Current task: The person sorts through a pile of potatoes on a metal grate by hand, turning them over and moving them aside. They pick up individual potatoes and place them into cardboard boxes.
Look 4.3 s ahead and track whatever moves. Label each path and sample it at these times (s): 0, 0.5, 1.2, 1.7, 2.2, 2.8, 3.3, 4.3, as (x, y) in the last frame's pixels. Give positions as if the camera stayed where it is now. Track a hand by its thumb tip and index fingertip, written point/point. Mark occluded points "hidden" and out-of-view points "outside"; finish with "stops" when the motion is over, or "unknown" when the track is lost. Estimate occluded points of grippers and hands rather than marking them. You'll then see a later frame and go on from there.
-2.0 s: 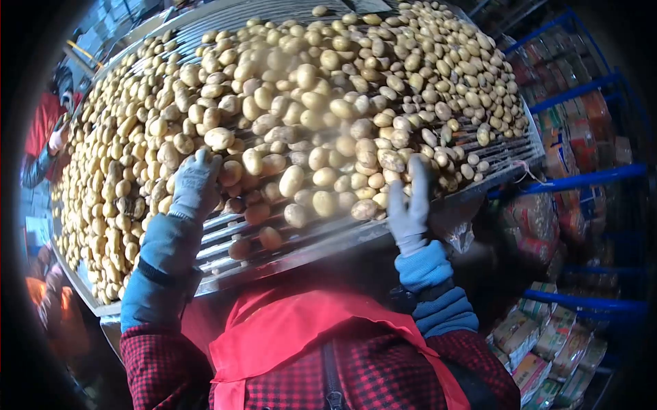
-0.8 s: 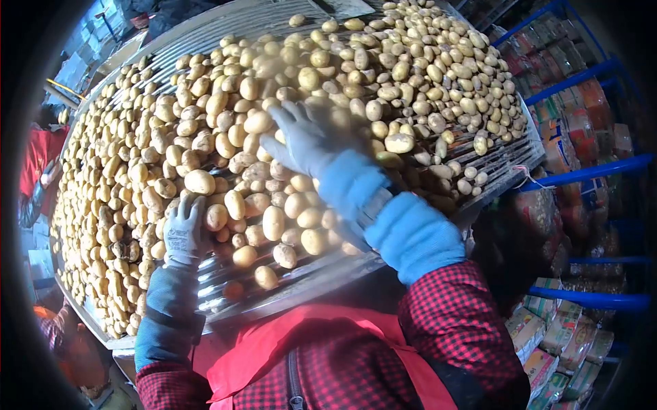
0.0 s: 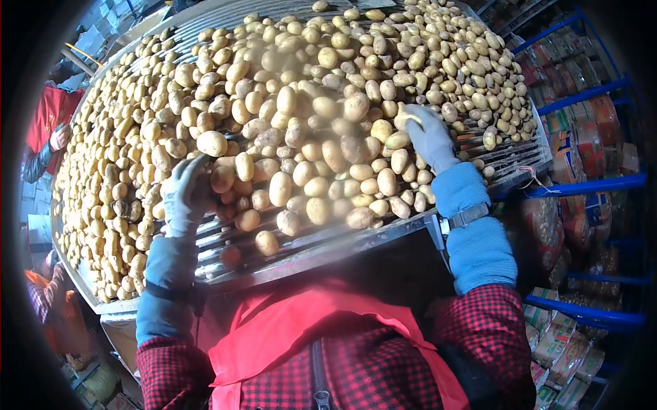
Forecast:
oval tan potato: (222, 177) (209, 227) hidden hidden hidden (201, 371) (213, 396) hidden
oblong yellow potato: (408, 121) (402, 117) (250, 204) (222, 247) (188, 283) (173, 394) outside hidden
left hand: (201, 181)/(205, 158) (195, 219)/(203, 204) (253, 225)/(244, 179) (245, 261)/(236, 226) (202, 286)/(213, 245) (183, 378)/(174, 345) (193, 401)/(178, 379) outside/(167, 409)
right hand: (405, 122)/(407, 109) (398, 130)/(400, 128) (282, 205)/(273, 202) (241, 254)/(235, 257) (213, 208)/(200, 184) (158, 304)/(143, 292) (167, 379)/(162, 375) (159, 338)/(161, 330)

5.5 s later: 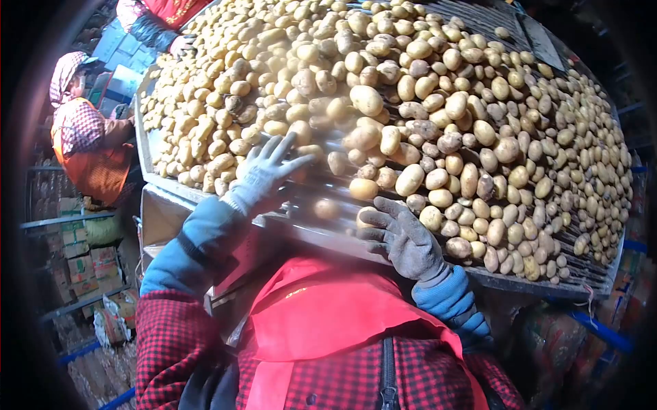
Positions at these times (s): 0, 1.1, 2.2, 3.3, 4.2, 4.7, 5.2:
handful of blemished potatoes: hidden (333, 197) (326, 177) (337, 176) (343, 176) (336, 192) (365, 198)
left hand: (293, 188)/(312, 155) (315, 122)/(325, 82) (315, 119)/(321, 88) (289, 111)/(284, 77) (293, 78)/(304, 61) (322, 192)/(338, 175) (326, 192)/(355, 155)
right hand: (406, 213)/(375, 201) (349, 167)/(325, 164) (345, 157)/(320, 149) (366, 140)/(328, 144) (383, 144)/(337, 147) (313, 188)/(300, 168) (346, 185)/(343, 161)

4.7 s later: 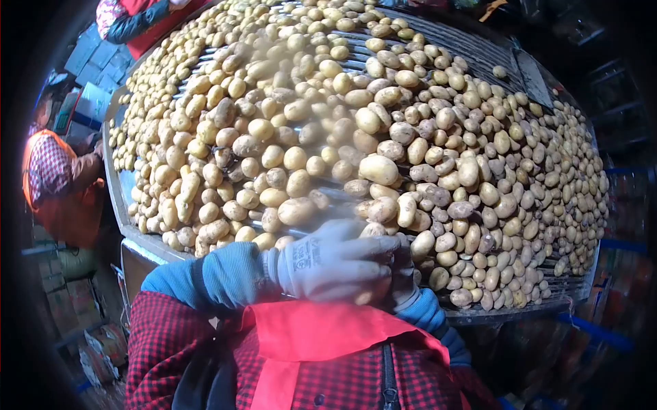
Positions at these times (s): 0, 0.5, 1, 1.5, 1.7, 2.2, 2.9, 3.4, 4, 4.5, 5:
handful of blemished potatoes: (372, 285) (392, 288) (413, 290) (437, 298) (443, 300) (459, 311) (488, 313) (484, 290) (288, 344) (252, 395) (255, 407)
blemished pale potatoes: hidden hidden hidden hidden hidden hidden hidden (483, 225) (215, 372) outside hidden
left hand: (362, 292)/(381, 277) (374, 299)/(405, 266) (453, 240)/(479, 198) (469, 233)/(483, 210) (440, 220)/(450, 199) (405, 217)/(412, 191) (488, 273)/(493, 265) (487, 233)/(487, 223) (212, 376)/(232, 365) outside outside
right hand: (345, 279)/(331, 262) (369, 264)/(366, 242) (459, 289)/(416, 277) (484, 288)/(446, 288) (494, 295)/(449, 297) (505, 305)/(473, 294) (521, 311)/(505, 295) (532, 288)/(503, 265) (284, 337)/(290, 354) (225, 385)/(242, 400) (239, 400)/(245, 391)

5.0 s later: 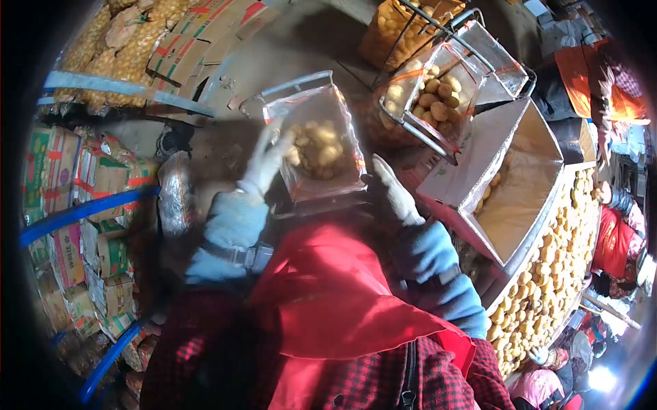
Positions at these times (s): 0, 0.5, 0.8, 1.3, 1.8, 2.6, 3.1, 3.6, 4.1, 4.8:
round scuffed brown potato: hidden hidden hidden hidden (468, 358) (468, 358) (457, 368) (456, 374) (464, 369) (513, 269)
left hand: (287, 133)/(284, 122) (350, 110)/(350, 96) (484, 223)/(492, 203) (488, 357)/(500, 363) (479, 339)/(491, 346) (510, 340)/(514, 333) (483, 370)/(489, 377) (510, 343)/(514, 348) (480, 370)/(484, 380) (517, 297)/(530, 280)
right hand: (377, 165)/(366, 163) (445, 241)/(433, 229) (475, 316)/(468, 298) (448, 391)/(453, 372) (442, 395)/(446, 378) (458, 389)/(460, 372) (471, 383)/(474, 368) (464, 388)/(470, 381) (468, 384)/(477, 375) (480, 369)/(483, 349)

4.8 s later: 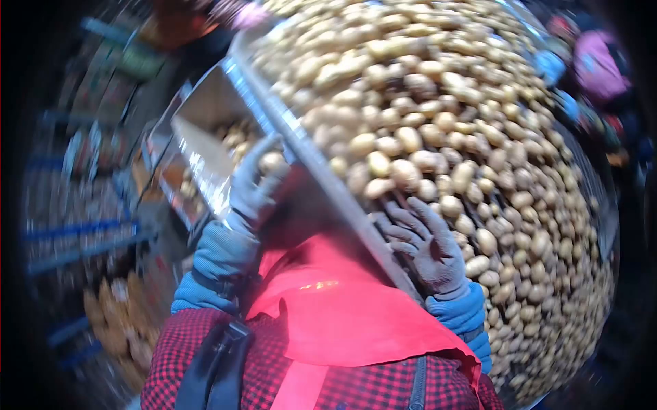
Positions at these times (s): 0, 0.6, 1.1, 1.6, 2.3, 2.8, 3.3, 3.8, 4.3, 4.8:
left hand: (280, 172)/(272, 144) (210, 269)/(196, 263) (408, 142)/(434, 117) (456, 200)/(494, 197) (503, 128)/(521, 117) (460, 56)/(467, 42) (468, 81)/(481, 71) (509, 120)/(510, 112) (494, 133)/(497, 126) (498, 136)/(502, 128)
right hand: (438, 221)/(410, 201) (400, 218)/(378, 207) (475, 241)/(459, 216) (510, 245)/(497, 222) (510, 168)/(519, 151) (532, 148)/(541, 136) (492, 179)/(495, 159) (511, 177)/(519, 157) (519, 140)/(527, 124) (565, 190)/(549, 168)

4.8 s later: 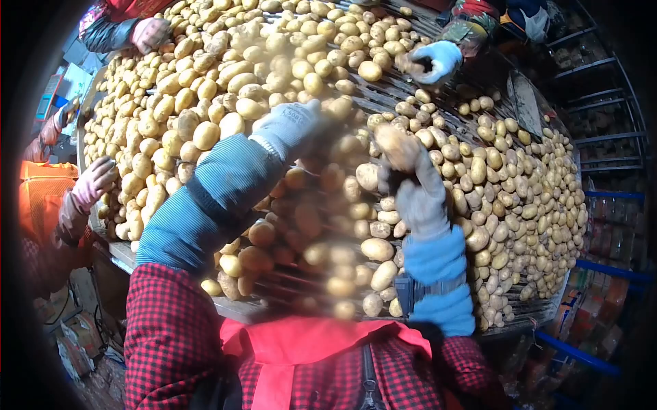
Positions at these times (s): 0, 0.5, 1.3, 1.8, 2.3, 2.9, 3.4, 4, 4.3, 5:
handful of dirty brown potatoes: (396, 147) (370, 276) (396, 279) (396, 275) (397, 280) (401, 292) (397, 281) (394, 268) (391, 271) hidden
left hand: (317, 141)/(319, 126) (318, 144)/(319, 133) (426, 162)/(424, 151) (441, 126)/(435, 114) (424, 138)/(424, 132) (396, 311)/(422, 281) (401, 320)/(436, 301) (321, 295)/(342, 270) (347, 218)/(369, 201) (401, 271)/(409, 242)
right hand: (422, 157)/(390, 141) (399, 248)/(363, 240) (421, 260)/(393, 252) (404, 266)/(386, 251) (412, 266)/(390, 247) (422, 262)/(392, 245) (422, 257)/(388, 241) (428, 254)/(395, 235) (430, 258)/(395, 240) (426, 279)/(396, 254)

